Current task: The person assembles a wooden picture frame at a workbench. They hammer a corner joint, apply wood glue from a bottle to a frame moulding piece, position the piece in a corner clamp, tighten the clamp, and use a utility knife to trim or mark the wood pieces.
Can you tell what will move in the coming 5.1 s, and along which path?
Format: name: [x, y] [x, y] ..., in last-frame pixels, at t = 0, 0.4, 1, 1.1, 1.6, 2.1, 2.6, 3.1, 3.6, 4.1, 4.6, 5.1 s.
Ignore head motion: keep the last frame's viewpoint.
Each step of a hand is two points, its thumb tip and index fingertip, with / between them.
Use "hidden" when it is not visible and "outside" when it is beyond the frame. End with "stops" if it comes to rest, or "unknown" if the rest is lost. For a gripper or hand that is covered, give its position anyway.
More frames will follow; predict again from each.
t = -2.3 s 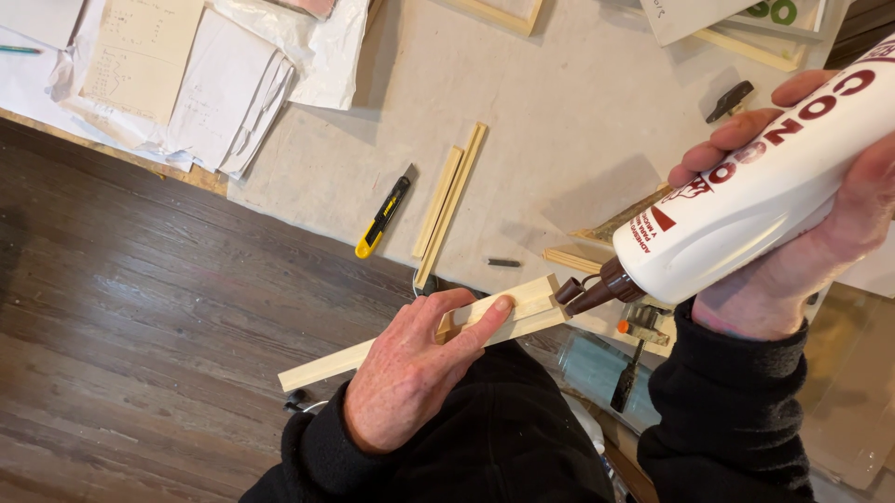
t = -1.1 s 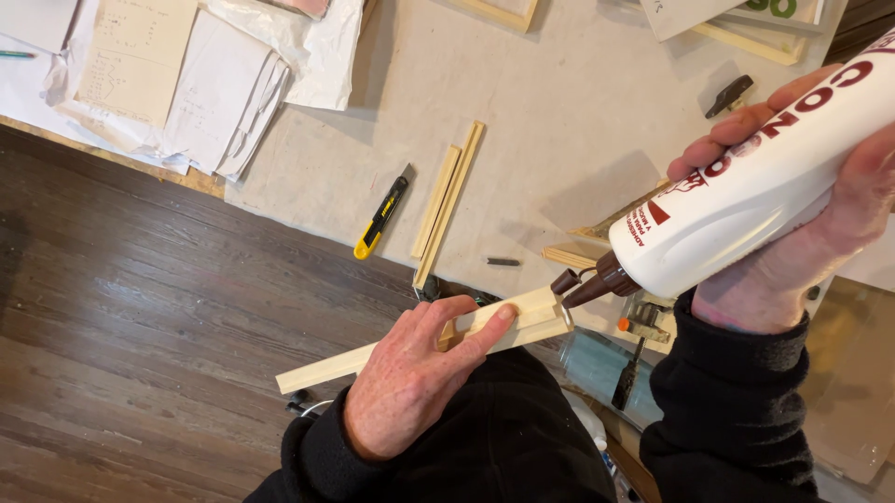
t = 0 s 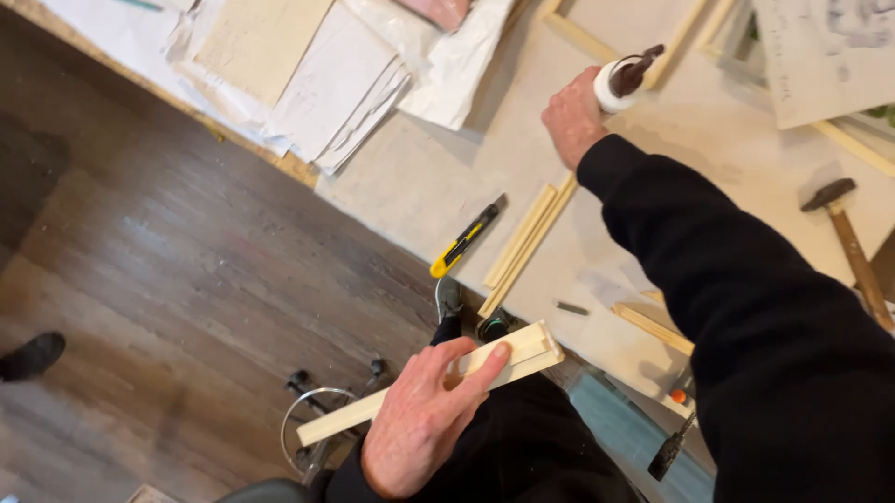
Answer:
long wooden moulding: [427, 394] [463, 373] [681, 436] [698, 445] [745, 487] outside outside outside outside outside stops
short wooden moulding: [499, 351] [536, 348] [729, 419] [743, 428] [779, 470] [821, 498] outside outside outside outside [834, 497] [835, 498]
left hand: [472, 399]/[502, 347] [507, 394]/[546, 344] [674, 437]/[751, 430] [685, 443]/[762, 438] [724, 478]/[800, 481] outside outside outside outside outside outside outside
right hand: [573, 124]/[573, 117] [601, 254]/[586, 222] [762, 445]/[780, 427] [776, 456]/[797, 436] [814, 501]/[833, 479] outside outside outside outside outside outside outside

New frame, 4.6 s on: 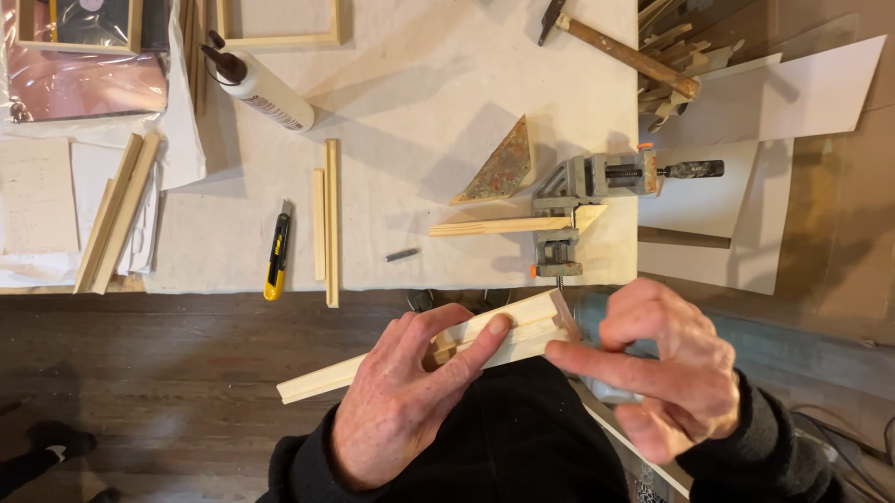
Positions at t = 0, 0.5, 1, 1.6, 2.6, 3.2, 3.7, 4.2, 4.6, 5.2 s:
long wooden moulding: [427, 363] [428, 363] [437, 367] [439, 365] [441, 368] [448, 368] [455, 369] [452, 368] [446, 377] [391, 374]
short wooden moulding: [495, 320] [498, 320] [501, 327] [504, 325] [506, 329] [516, 329] [527, 331] [530, 340] [509, 348] [474, 357]
left hand: [467, 383]/[504, 320] [466, 381]/[505, 320] [473, 384]/[504, 325] [473, 385]/[504, 326] [480, 388]/[512, 326] [485, 389]/[519, 328] [492, 393]/[525, 333] [488, 400]/[532, 343] [471, 398]/[509, 345] [440, 393]/[472, 350]
right hand: [617, 389]/[571, 334] [623, 417]/[569, 335] [689, 386]/[618, 306] [702, 418]/[620, 353] [686, 410]/[602, 325] [736, 437]/[623, 331] [699, 412]/[618, 335] [741, 476]/[637, 358] [763, 395]/[669, 339] [610, 312]/[586, 290]

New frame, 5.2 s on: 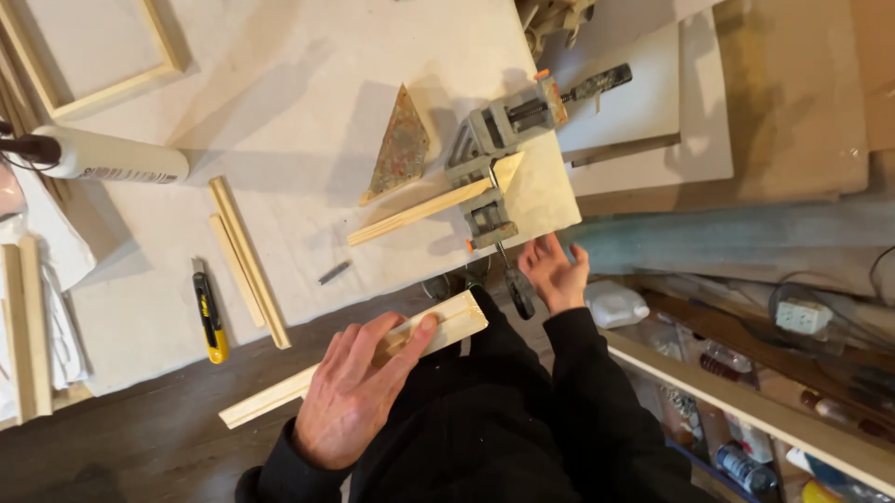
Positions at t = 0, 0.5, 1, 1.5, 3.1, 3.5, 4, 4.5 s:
long wooden moulding: [355, 369] [410, 303] [477, 206] [495, 49] [486, 51] [488, 58] [493, 51] [476, 46]
short wooden moulding: [422, 324] [463, 318] [534, 234] [444, 164] stops
rusty triangular plate: [399, 148] [399, 148] [399, 148] [399, 148] [427, 124] [469, 95] [493, 106] [484, 114]
left hand: [409, 371]/[425, 319] [483, 337]/[513, 304] [556, 264]/[565, 238] [462, 178]/[464, 157] [411, 144]/[406, 123] [452, 121]/[446, 89] [473, 128]/[470, 96] [450, 139]/[443, 109]
right hand: [574, 244]/[546, 230] [574, 260]/[555, 240] [504, 209]/[460, 171] [496, 47]/outside unknown

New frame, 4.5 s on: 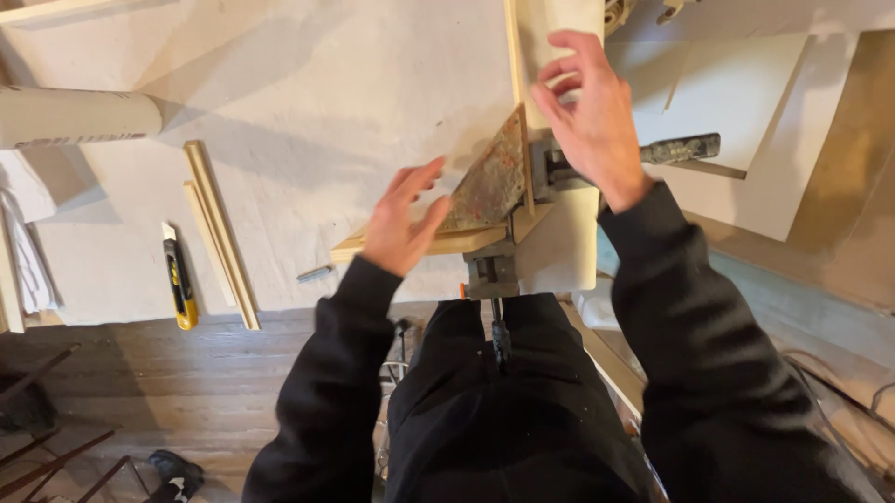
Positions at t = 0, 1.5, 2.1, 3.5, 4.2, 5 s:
short wooden moulding: [422, 245] [427, 243] [438, 237] [439, 238] [437, 235] [451, 231]
rusty triangular plate: [491, 183] [468, 191] [482, 162] stops
black clamp screw handle: [502, 345] [502, 345] [502, 345] [482, 354] [479, 347] [488, 334]
left hand: [443, 208]/[442, 168] [402, 273]/[428, 251] [448, 256]/[457, 241] [455, 252]/[457, 241] [453, 250]/[455, 240] [488, 252]/[493, 227]
right hand: [533, 99]/[548, 50] [475, 201]/[460, 150] [509, 318]/[523, 301] [471, 354]/[491, 339] [470, 353]/[488, 335] [562, 268]/[551, 261]

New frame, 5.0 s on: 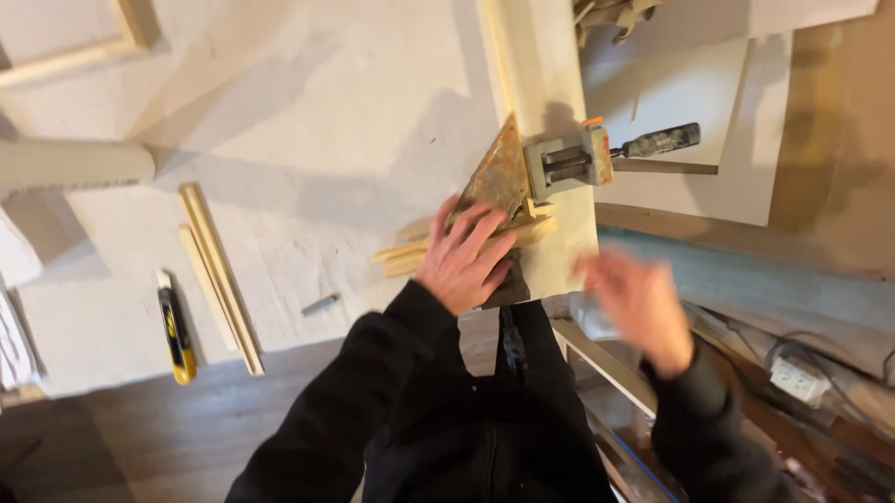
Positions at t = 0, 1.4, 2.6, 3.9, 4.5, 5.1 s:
short wooden moulding: [468, 247] [468, 239] [466, 239] [467, 242] [490, 231] [488, 240]
black clamp screw handle: [661, 141] [664, 127] [655, 136] [643, 147] [643, 128] [643, 128]
left hand: [505, 265]/[509, 240] [515, 245]/[523, 213] [508, 248]/[521, 216] [508, 249]/[518, 214] [516, 243]/[521, 202] [508, 246]/[520, 205]
right hand: [579, 273]/[567, 268] [669, 151]/[659, 134] [649, 166]/[651, 132] [627, 162]/[655, 159] [528, 337]/[492, 353] [482, 295]/[541, 254]

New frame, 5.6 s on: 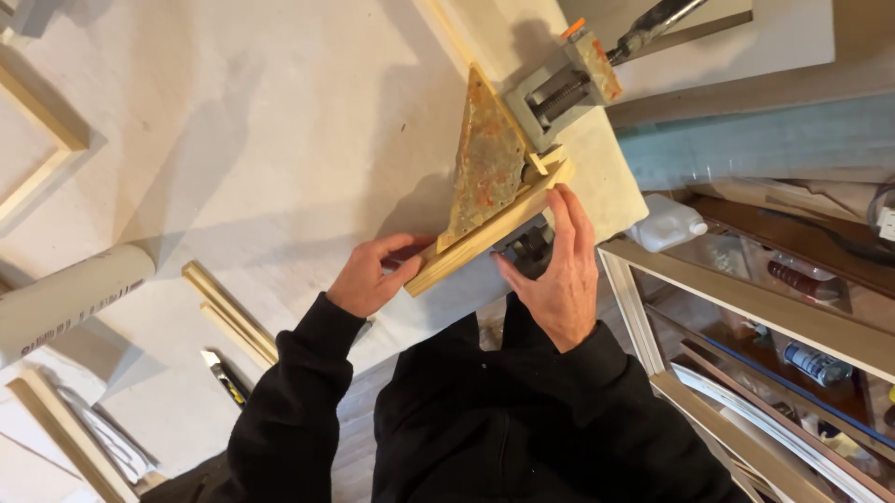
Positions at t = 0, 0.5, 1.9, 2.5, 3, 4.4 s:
short wooden moulding: [489, 229] [473, 242] [471, 243] [462, 246] [463, 242] [443, 238]
left hand: [419, 260]/[427, 241] [421, 260]/[430, 242] [417, 258]/[427, 243] [415, 258]/[424, 244] [415, 257]/[419, 243] [398, 248]/[407, 233]
right hand: [497, 261]/[553, 192] [504, 255]/[529, 207] [499, 254]/[527, 205] [534, 181]/[550, 167] [539, 179]/[550, 168] [595, 188]/[586, 193]

